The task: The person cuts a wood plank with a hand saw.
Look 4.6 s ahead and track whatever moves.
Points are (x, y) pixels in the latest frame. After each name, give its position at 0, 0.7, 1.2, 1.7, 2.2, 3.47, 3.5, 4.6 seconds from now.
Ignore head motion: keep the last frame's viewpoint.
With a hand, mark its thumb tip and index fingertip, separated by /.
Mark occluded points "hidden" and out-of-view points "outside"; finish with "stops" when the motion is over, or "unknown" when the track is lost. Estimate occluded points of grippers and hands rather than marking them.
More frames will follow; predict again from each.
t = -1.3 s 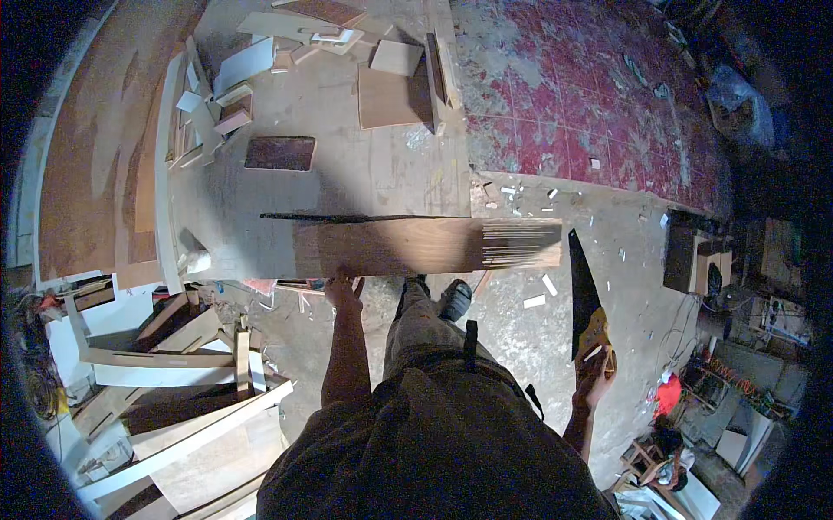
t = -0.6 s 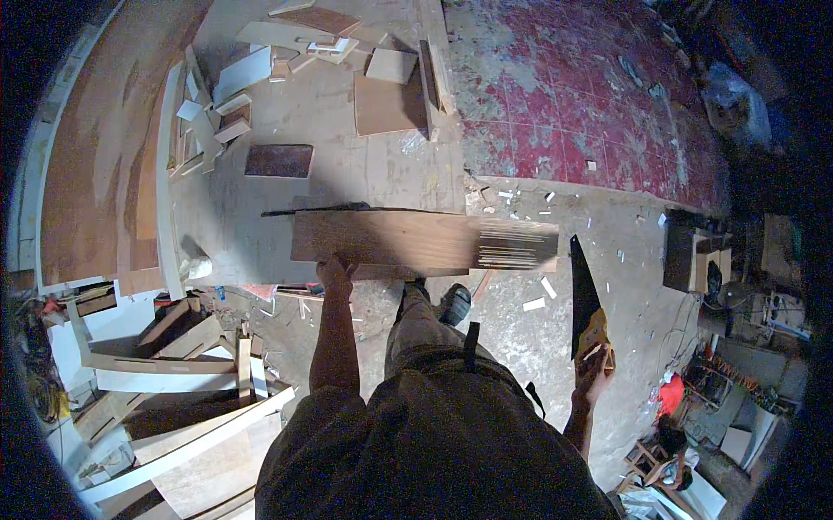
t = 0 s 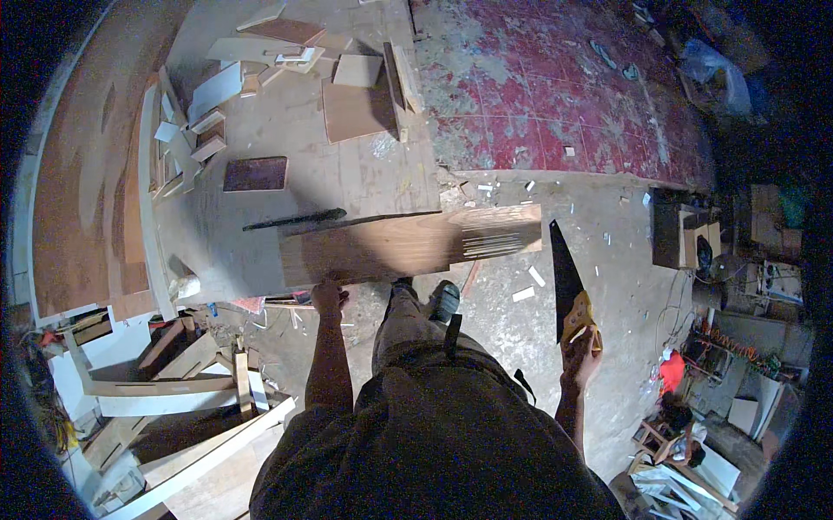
wood plank with slotted end: (414, 244) (406, 248) (406, 248) (406, 248) (406, 248) (401, 251) (402, 251) (422, 263)
hand saw with yellow handle: (570, 294) (573, 282) (562, 270) (565, 259) (558, 257) (571, 270) (571, 272) (589, 281)
left hand: (332, 275)/(337, 280) (223, 360)/(235, 343) unknown
right hand: (593, 329)/(586, 326) (595, 318)/(586, 316) (590, 302)/(581, 312) (592, 296)/(586, 296) (589, 298)/(581, 301) (593, 309)/(592, 305) (594, 310)/(593, 307) (614, 316)/(603, 323)

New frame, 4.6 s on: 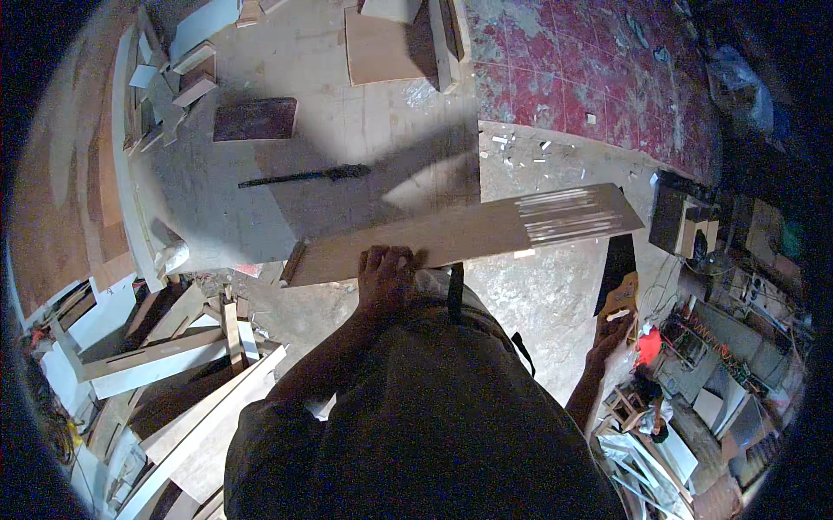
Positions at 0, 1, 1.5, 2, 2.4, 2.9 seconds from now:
wood plank with slotted end: (458, 234) (454, 248) (440, 223) (430, 236) (398, 236) (204, 356)
hand saw with yellow handle: (620, 276) (627, 278) (630, 284) (625, 281) (607, 221) (431, 203)
left hand: (415, 274)/(422, 253) (432, 255)/(425, 243) (422, 205)/(405, 201) (410, 219)/(394, 217) (325, 271)/(318, 277) (230, 429)/(247, 425)
right hand: (637, 315)/(625, 319) (637, 327)/(633, 318) (636, 331)/(630, 323) (636, 334)/(628, 327) (641, 314)/(632, 293) (546, 227)/(529, 232)

